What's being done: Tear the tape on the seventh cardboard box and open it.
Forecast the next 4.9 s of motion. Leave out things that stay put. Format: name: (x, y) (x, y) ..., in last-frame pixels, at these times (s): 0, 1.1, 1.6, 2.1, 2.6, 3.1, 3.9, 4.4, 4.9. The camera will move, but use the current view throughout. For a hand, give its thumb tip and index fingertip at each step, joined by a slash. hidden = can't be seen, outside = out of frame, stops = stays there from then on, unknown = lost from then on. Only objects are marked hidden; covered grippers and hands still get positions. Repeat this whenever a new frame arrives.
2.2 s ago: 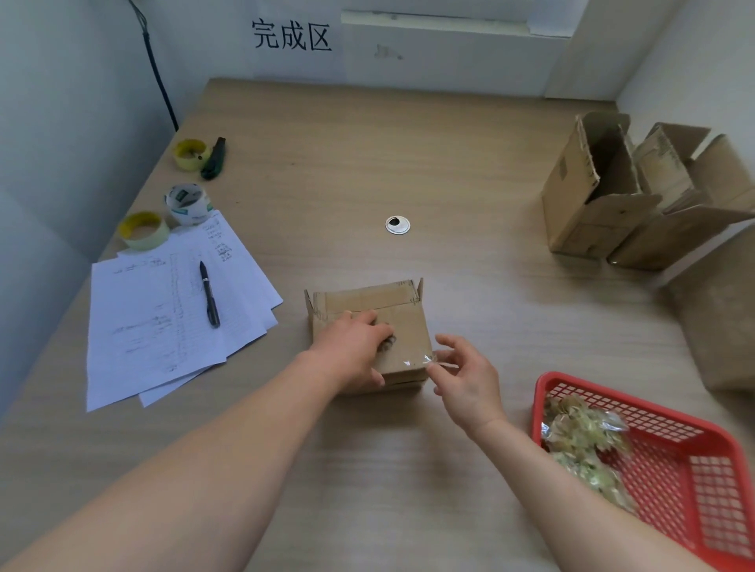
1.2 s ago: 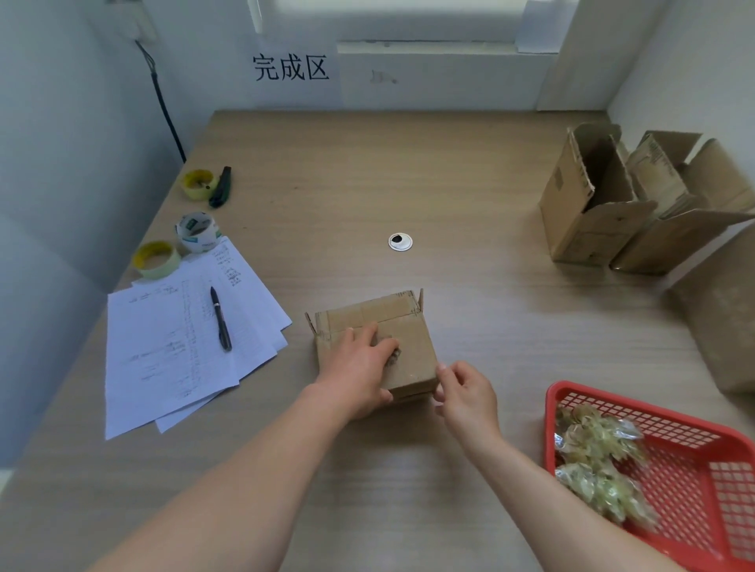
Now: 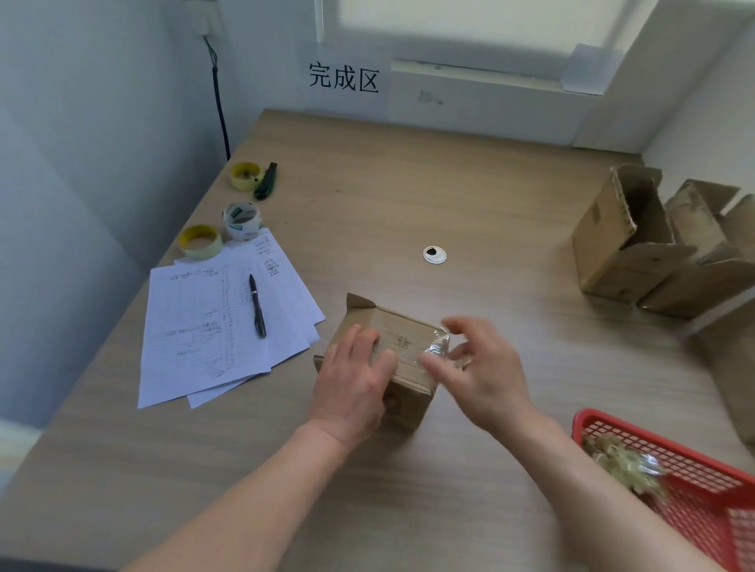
small cardboard box with white label: (383, 360) (390, 364) (391, 364) (393, 362) (391, 364) (393, 365) (418, 368) (412, 382) (399, 392)
strip of clear packing tape: (436, 348) (456, 377) (454, 376) (451, 389) (453, 386) (447, 391) (431, 343) (418, 350) (437, 361)
left hand: (366, 417)/(377, 375) (361, 421)/(379, 386) (372, 434)/(384, 389) (379, 400)/(396, 361) (387, 400)/(398, 358) (391, 395)/(404, 356) (431, 396)/(427, 314) (423, 417)/(405, 340) (381, 444)/(356, 379)
right hand: (421, 356)/(439, 329) (467, 361)/(464, 373) (456, 341)/(464, 354) (456, 380)/(469, 359) (463, 363)/(472, 352) (449, 389)/(449, 373) (444, 340)/(439, 335) (439, 329)/(427, 341) (454, 320)/(464, 330)

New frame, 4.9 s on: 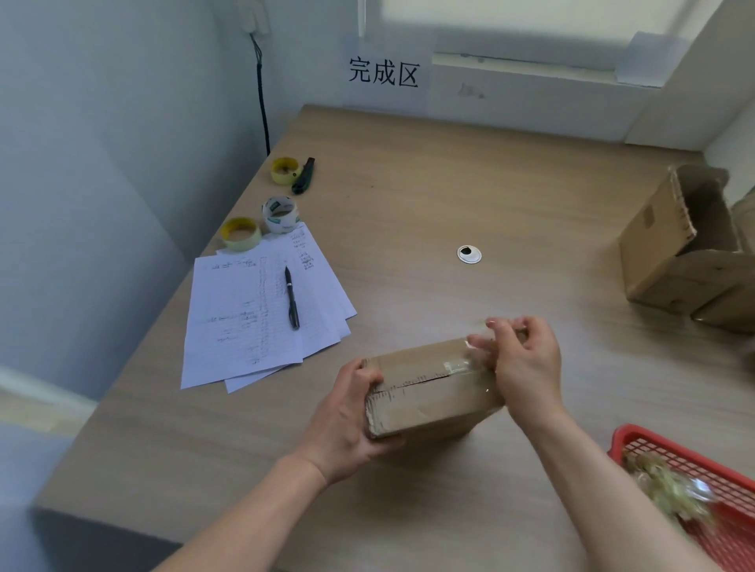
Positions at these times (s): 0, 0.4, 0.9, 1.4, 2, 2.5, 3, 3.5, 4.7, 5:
small cardboard box with white label: (429, 392) (438, 385) (435, 384) (443, 384) (446, 384) (436, 384) (439, 385) (438, 381) (449, 394) (448, 396)
strip of clear packing tape: (470, 363) (475, 364) (467, 355) (482, 356) (497, 358) (485, 343) (495, 356) (493, 344) (503, 357) (507, 359)
left hand: (408, 442)/(386, 375) (411, 424)/(390, 371) (421, 421)/(401, 376) (421, 421)/(403, 377) (420, 416)/(403, 373) (420, 418)/(403, 374) (420, 415)/(400, 371) (423, 410)/(402, 368) (417, 428)/(402, 383) (420, 429)/(406, 384)
right hand: (489, 322)/(499, 333) (509, 342)/(493, 341) (456, 356)/(464, 372) (509, 350)/(506, 338) (523, 344)/(523, 341) (488, 352)/(497, 357) (517, 347)/(511, 349) (498, 360)/(505, 385) (536, 348)/(514, 358) (527, 355)/(492, 391)

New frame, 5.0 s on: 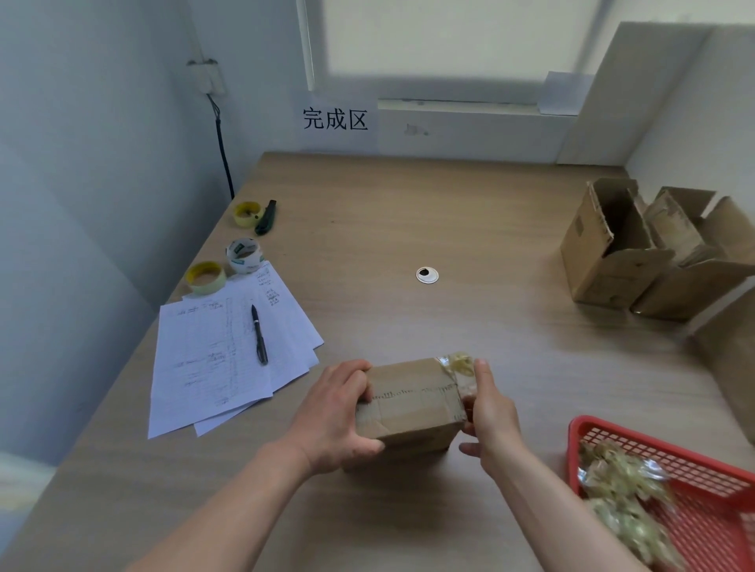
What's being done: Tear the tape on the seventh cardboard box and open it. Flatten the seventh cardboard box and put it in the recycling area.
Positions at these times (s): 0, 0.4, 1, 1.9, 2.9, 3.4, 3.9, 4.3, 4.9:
small cardboard box with white label: (407, 408) (409, 410) (413, 410) (440, 421) (453, 423) (493, 410) (494, 421) (497, 434) (439, 411)
strip of clear packing tape: (460, 367) (455, 361) (461, 350) (503, 393) (510, 412) (613, 484) (603, 476) hidden hidden
left hand: (383, 443)/(366, 401) (381, 447)/(366, 404) (420, 448)/(417, 378) (431, 467)/(445, 406) (456, 481)/(454, 414) (500, 462)/(490, 394) (498, 483)/(483, 409) (502, 502)/(497, 427) (442, 471)/(438, 399)
right hand: (477, 360)/(452, 400) (464, 360)/(460, 368) (450, 350)/(463, 341) (497, 371)/(501, 388) (516, 405)/(512, 401) (608, 500)/(624, 508) (597, 482)/(593, 492) (608, 507)/(608, 458) (566, 461)/(589, 447)

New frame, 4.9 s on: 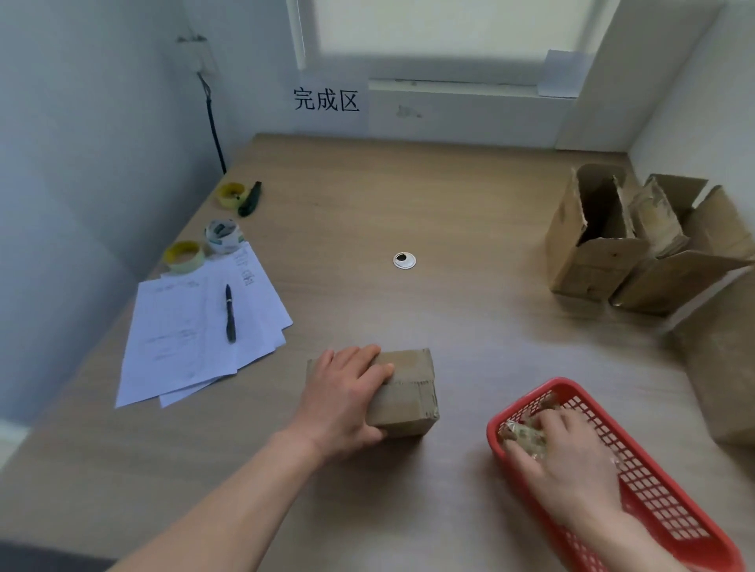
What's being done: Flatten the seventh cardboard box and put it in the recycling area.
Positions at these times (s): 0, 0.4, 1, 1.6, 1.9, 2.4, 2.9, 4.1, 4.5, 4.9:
small cardboard box with white label: (380, 393) (360, 381) (321, 379) (324, 370) (338, 348) (334, 438) (334, 445) (339, 452) (296, 526) outside
red plastic basket: (613, 486) (602, 474) (569, 452) stops
left hand: (376, 451)/(381, 381) (361, 413)/(372, 352) (285, 342)/(269, 338) (314, 375)/(287, 337) (284, 377)/(298, 308) (288, 522)/(312, 455) (344, 473)/(323, 400) (348, 482)/(326, 426) (241, 569)/(197, 538) outside
right hand: (509, 447)/(533, 435) (501, 489)/(505, 473) (381, 369)/(380, 359) (332, 364)/(364, 337) (406, 340)/(397, 302) (385, 463)/(399, 452) (349, 429)/(355, 388) (348, 448)/(344, 414) (352, 512)/(368, 493) outside

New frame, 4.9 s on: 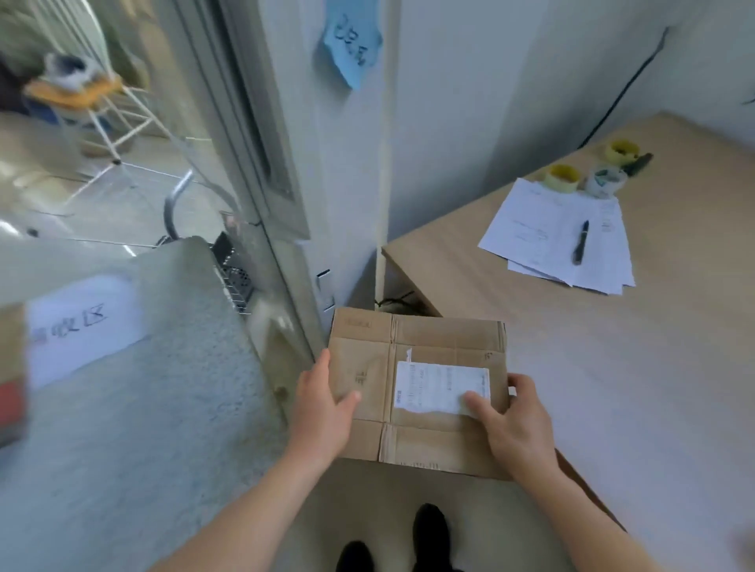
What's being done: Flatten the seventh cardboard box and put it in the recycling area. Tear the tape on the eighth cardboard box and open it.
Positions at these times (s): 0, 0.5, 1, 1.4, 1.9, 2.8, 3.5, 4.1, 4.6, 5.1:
small cardboard box with white label: (419, 392) (199, 443) (28, 514) outside outside outside hidden hidden hidden hidden
left hand: (354, 389)/(322, 347) (118, 496)/(35, 482) outside outside outside outside (525, 317)/(524, 285) outside outside outside
right hand: (469, 391)/(498, 379) (279, 374)/(292, 356) (127, 408)/(146, 398) outside outside outside (580, 329)/(591, 308) outside outside outside

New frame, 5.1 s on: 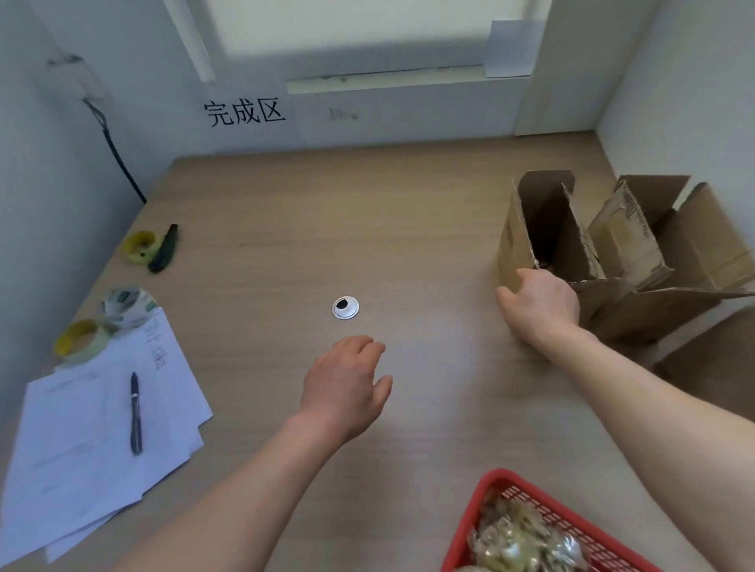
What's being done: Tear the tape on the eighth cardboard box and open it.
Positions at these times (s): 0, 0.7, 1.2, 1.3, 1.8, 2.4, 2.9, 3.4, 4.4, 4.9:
cardboard box with barcode: (549, 254) (297, 439) (266, 462) (254, 459) (300, 505) (298, 506) (291, 514) (291, 518) (310, 502) (305, 501)
left hand: (385, 369)/(380, 340) (216, 530)/(201, 468) (153, 557)/(150, 494) (146, 555)/(143, 480) outside/(285, 533) outside/(264, 477) outside/(265, 473) (193, 541)/(264, 470) (200, 554)/(273, 474) (198, 550)/(273, 475)
right hand: (507, 285)/(521, 280) (345, 435)/(356, 413) (364, 476)/(359, 507) (361, 480)/(349, 519) (314, 525)/(291, 521) (320, 492)/(295, 495) outside outside outside outside

